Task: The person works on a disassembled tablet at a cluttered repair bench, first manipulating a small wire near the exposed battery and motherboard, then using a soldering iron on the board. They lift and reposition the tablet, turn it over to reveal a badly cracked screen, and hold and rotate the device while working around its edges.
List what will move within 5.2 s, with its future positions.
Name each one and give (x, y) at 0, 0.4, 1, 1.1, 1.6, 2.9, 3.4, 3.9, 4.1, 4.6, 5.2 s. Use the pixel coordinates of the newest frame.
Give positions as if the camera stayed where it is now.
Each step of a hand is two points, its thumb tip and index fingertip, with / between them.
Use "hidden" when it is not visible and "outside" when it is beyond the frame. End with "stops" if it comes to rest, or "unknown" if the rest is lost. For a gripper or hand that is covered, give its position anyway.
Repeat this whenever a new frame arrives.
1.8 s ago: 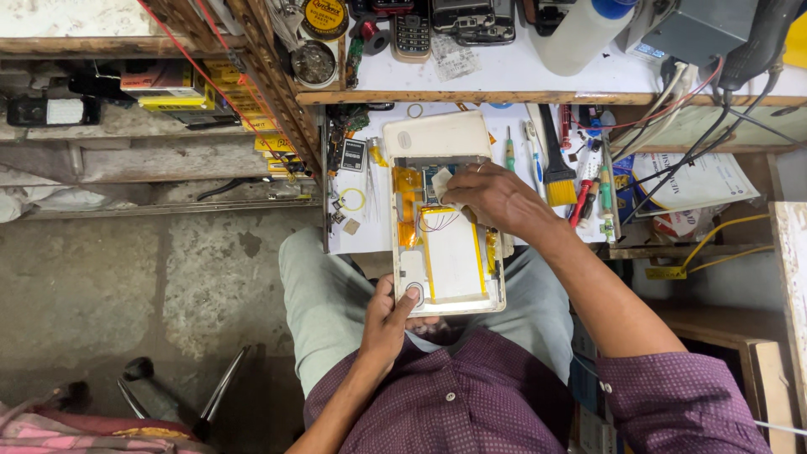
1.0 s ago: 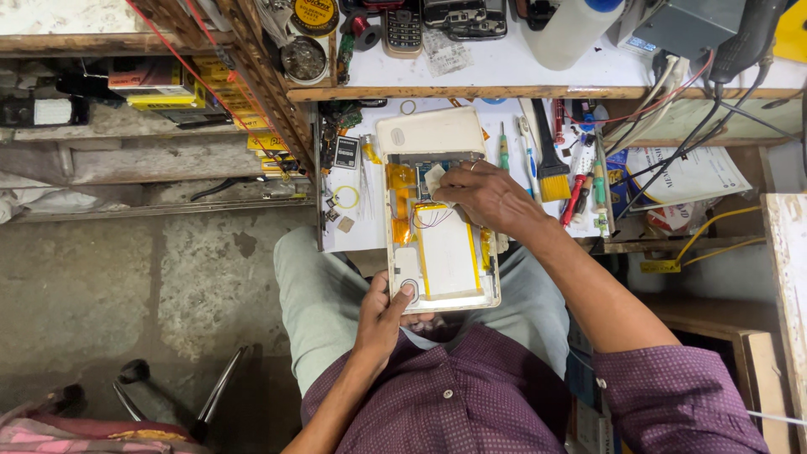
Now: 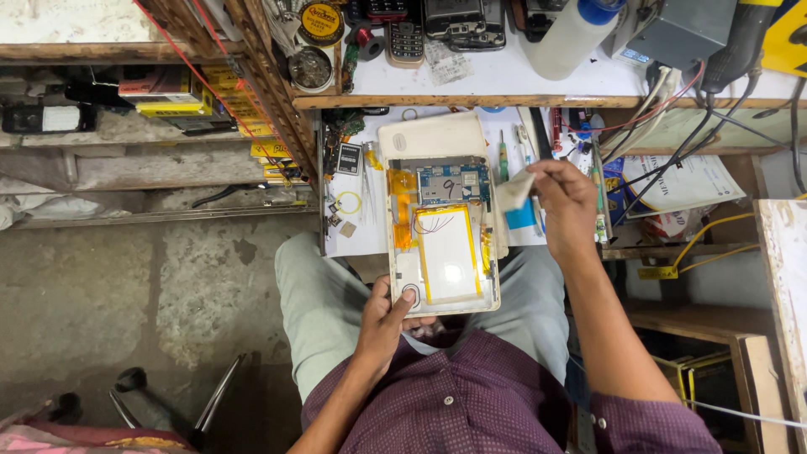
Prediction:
opened white tablet: (443, 237) (441, 238) (436, 239) (438, 239) (426, 222) (383, 228) (388, 226) (429, 222) (435, 219) stops
small white wiping cloth: (513, 192) (503, 194) (342, 138) stops
yellow soldering iron: hidden hidden hidden hidden hidden hidden hidden hidden hidden (662, 230) (602, 223)
left hand: (411, 287)/(411, 279) (410, 292)/(411, 283) (406, 299)/(398, 280) (406, 303)/(393, 280) (396, 291)/(384, 277) (363, 290)/(341, 268) (366, 288)/(345, 267) (397, 296)/(379, 275) (392, 298)/(375, 288) (409, 236)/(400, 224) (437, 215)/(427, 203)
right hand: (535, 174)/(531, 166) (527, 189)/(529, 178) (373, 192)/(365, 155) (386, 202)/(378, 172) (539, 270)/(535, 257) unknown

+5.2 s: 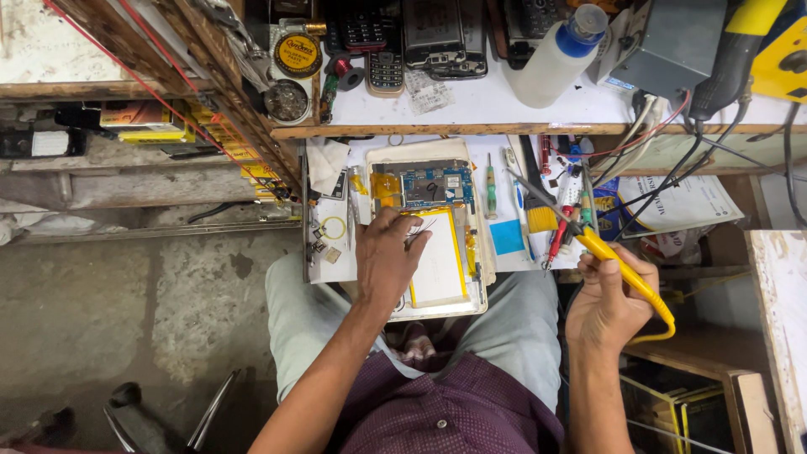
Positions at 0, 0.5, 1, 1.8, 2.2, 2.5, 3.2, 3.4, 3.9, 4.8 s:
yellow soldering iron: (595, 246) (597, 244) (583, 244) (559, 213) (551, 199) (546, 202) (505, 213) (501, 215) stops
left hand: (428, 236)/(418, 223) (422, 232)/(416, 228) (422, 230)/(417, 227) (414, 222)/(409, 221) (415, 221)/(411, 220) (415, 221)/(411, 220) (413, 217)/(406, 219) (413, 221)/(406, 222) stops
right hand: (613, 260)/(625, 253) (598, 260)/(615, 248) (587, 256)/(604, 246) (564, 218)/(584, 208) (551, 206)/(576, 194) (543, 208)/(570, 195) (496, 216)/(517, 202) (489, 219)/(509, 205) stops

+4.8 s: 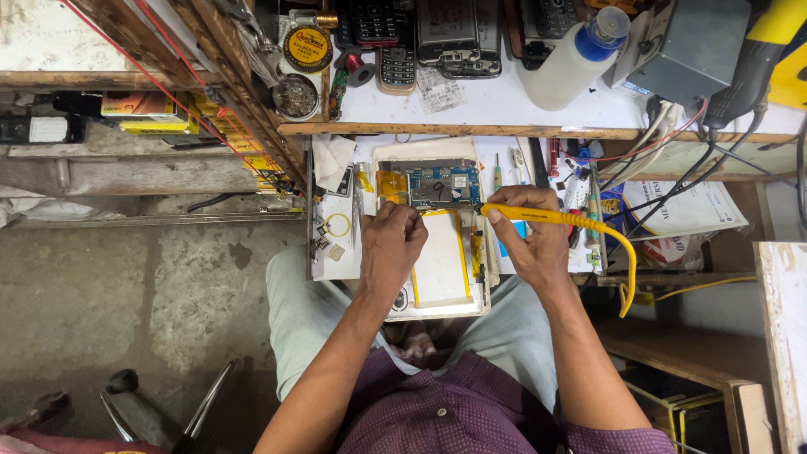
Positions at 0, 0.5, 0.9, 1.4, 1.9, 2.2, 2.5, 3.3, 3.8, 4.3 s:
yellow soldering iron: (503, 211) (504, 211) (504, 210) (505, 210) (505, 211) (505, 211) (505, 211) (546, 223) (572, 249) (574, 256)
left hand: (419, 223)/(415, 221) (419, 222)/(416, 221) (418, 220)/(414, 221) (418, 213)/(414, 216) (420, 212)/(413, 214) (420, 211)/(413, 212) (421, 210)/(413, 210) (419, 211)/(412, 213) (414, 209)/(407, 212) (421, 224)/(407, 202)
right hand: (491, 214)/(513, 202) (493, 213)/(513, 202) (494, 214)/(514, 203) (494, 212)/(515, 202) (495, 213)/(515, 201) (494, 212)/(515, 201) (494, 214)/(515, 202) (539, 221)/(567, 217) (568, 246)/(597, 246) (569, 253)/(598, 254)

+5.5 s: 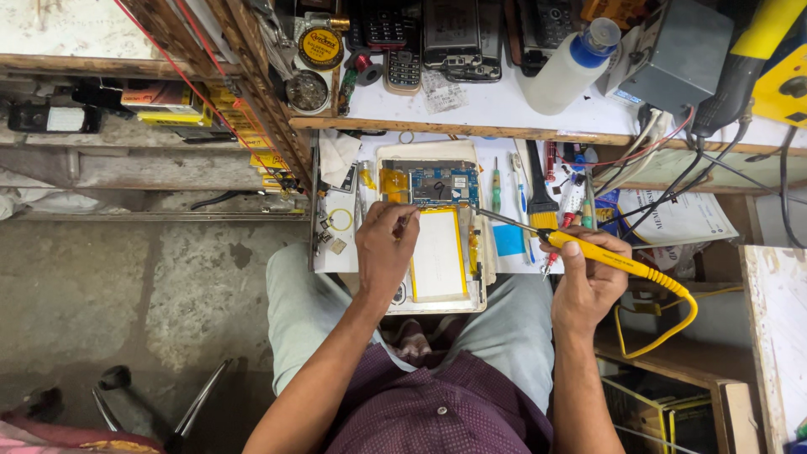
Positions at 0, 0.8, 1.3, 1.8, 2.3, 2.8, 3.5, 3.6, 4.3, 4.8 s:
yellow soldering iron: (570, 243) (527, 200) (526, 197) (512, 199) stops
left hand: (417, 216)/(415, 208) (419, 221)/(413, 217) (419, 223)/(414, 221) (418, 226)/(415, 225) (418, 226)/(414, 225) (419, 226)/(415, 226) (420, 222)/(416, 219) stops
right hand: (572, 242)/(589, 237) (522, 198)/(545, 189) (522, 195)/(545, 185) (504, 198)/(526, 187) (499, 199)/(520, 188) stops

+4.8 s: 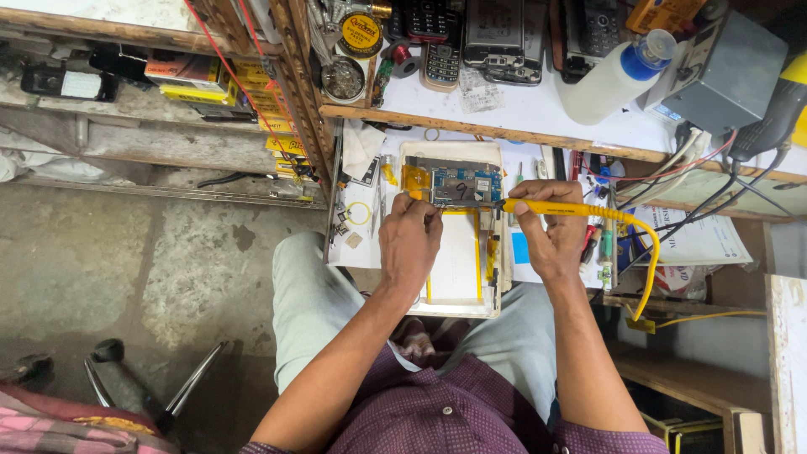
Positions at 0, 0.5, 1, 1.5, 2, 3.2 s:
yellow soldering iron: (527, 206) (526, 206) (526, 207) (527, 207) (612, 243) (670, 322)
left hand: (435, 217)/(433, 216) (434, 216)/(432, 215) (434, 217)/(432, 217) (435, 217)/(432, 215) (434, 217)/(432, 216) (410, 226)/(407, 209)
right hand: (518, 205)/(540, 196) (518, 205)/(540, 196) (519, 205)/(541, 198) (519, 206)/(541, 197) (616, 238)/(639, 243) (682, 321)/(700, 329)

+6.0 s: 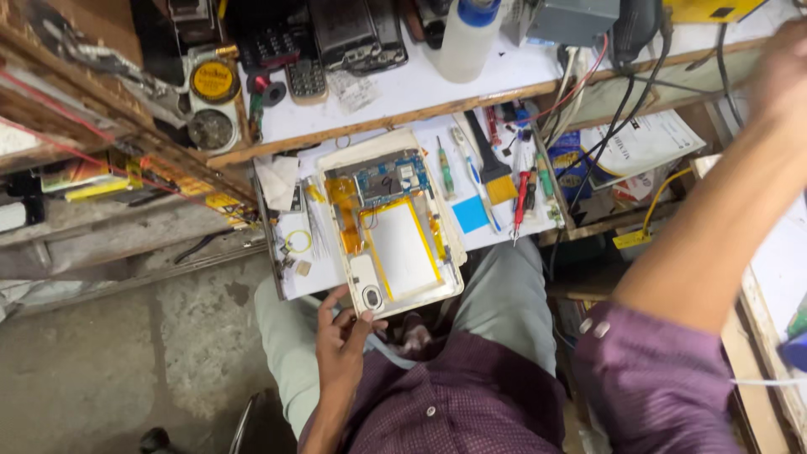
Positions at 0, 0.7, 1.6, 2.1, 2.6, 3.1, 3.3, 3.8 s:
opened white tablet: (392, 235) (397, 229) (402, 247) (407, 246) (416, 238) (419, 215) (418, 209) (399, 238)
left hand: (369, 313)/(349, 289) (372, 302)/(359, 286) (375, 265)/(363, 245) (380, 264)/(366, 236) (390, 259)/(379, 233) (385, 258)/(382, 219) (295, 253)/(360, 209) (235, 262)/(346, 240)

